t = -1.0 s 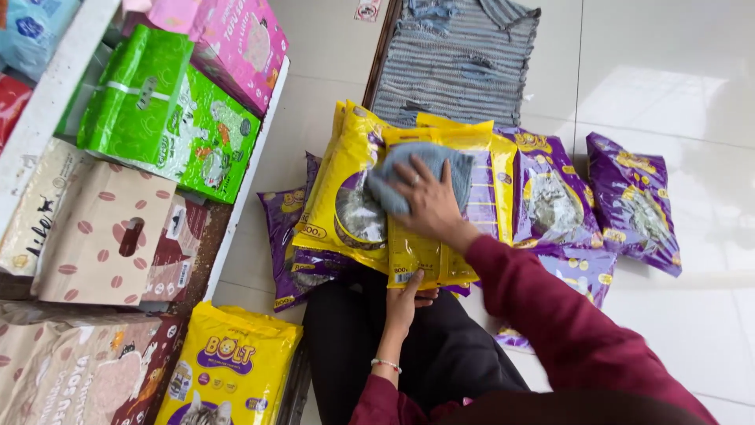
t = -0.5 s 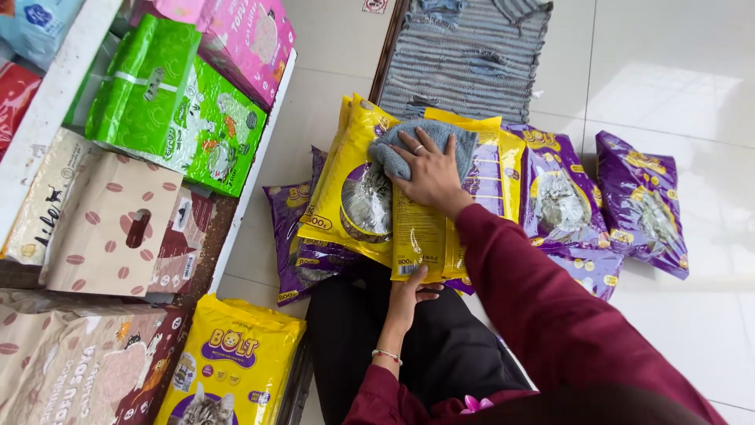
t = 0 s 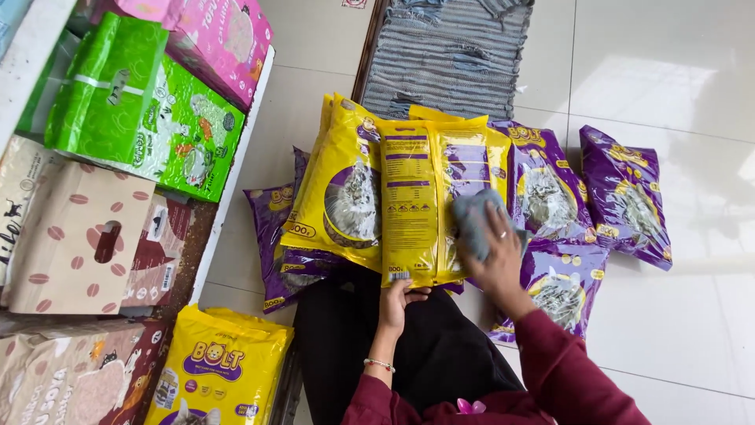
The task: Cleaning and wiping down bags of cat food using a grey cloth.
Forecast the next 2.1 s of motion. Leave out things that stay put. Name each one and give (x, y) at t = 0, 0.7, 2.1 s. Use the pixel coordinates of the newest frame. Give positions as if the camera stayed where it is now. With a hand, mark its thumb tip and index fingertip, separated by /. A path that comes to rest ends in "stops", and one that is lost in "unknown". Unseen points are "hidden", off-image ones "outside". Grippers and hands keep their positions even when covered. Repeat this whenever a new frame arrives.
grey cloth: (477, 221) (462, 135) (423, 222)
right hand: (458, 245)/(470, 210) (428, 142)/(443, 124) (395, 254)/(389, 215)

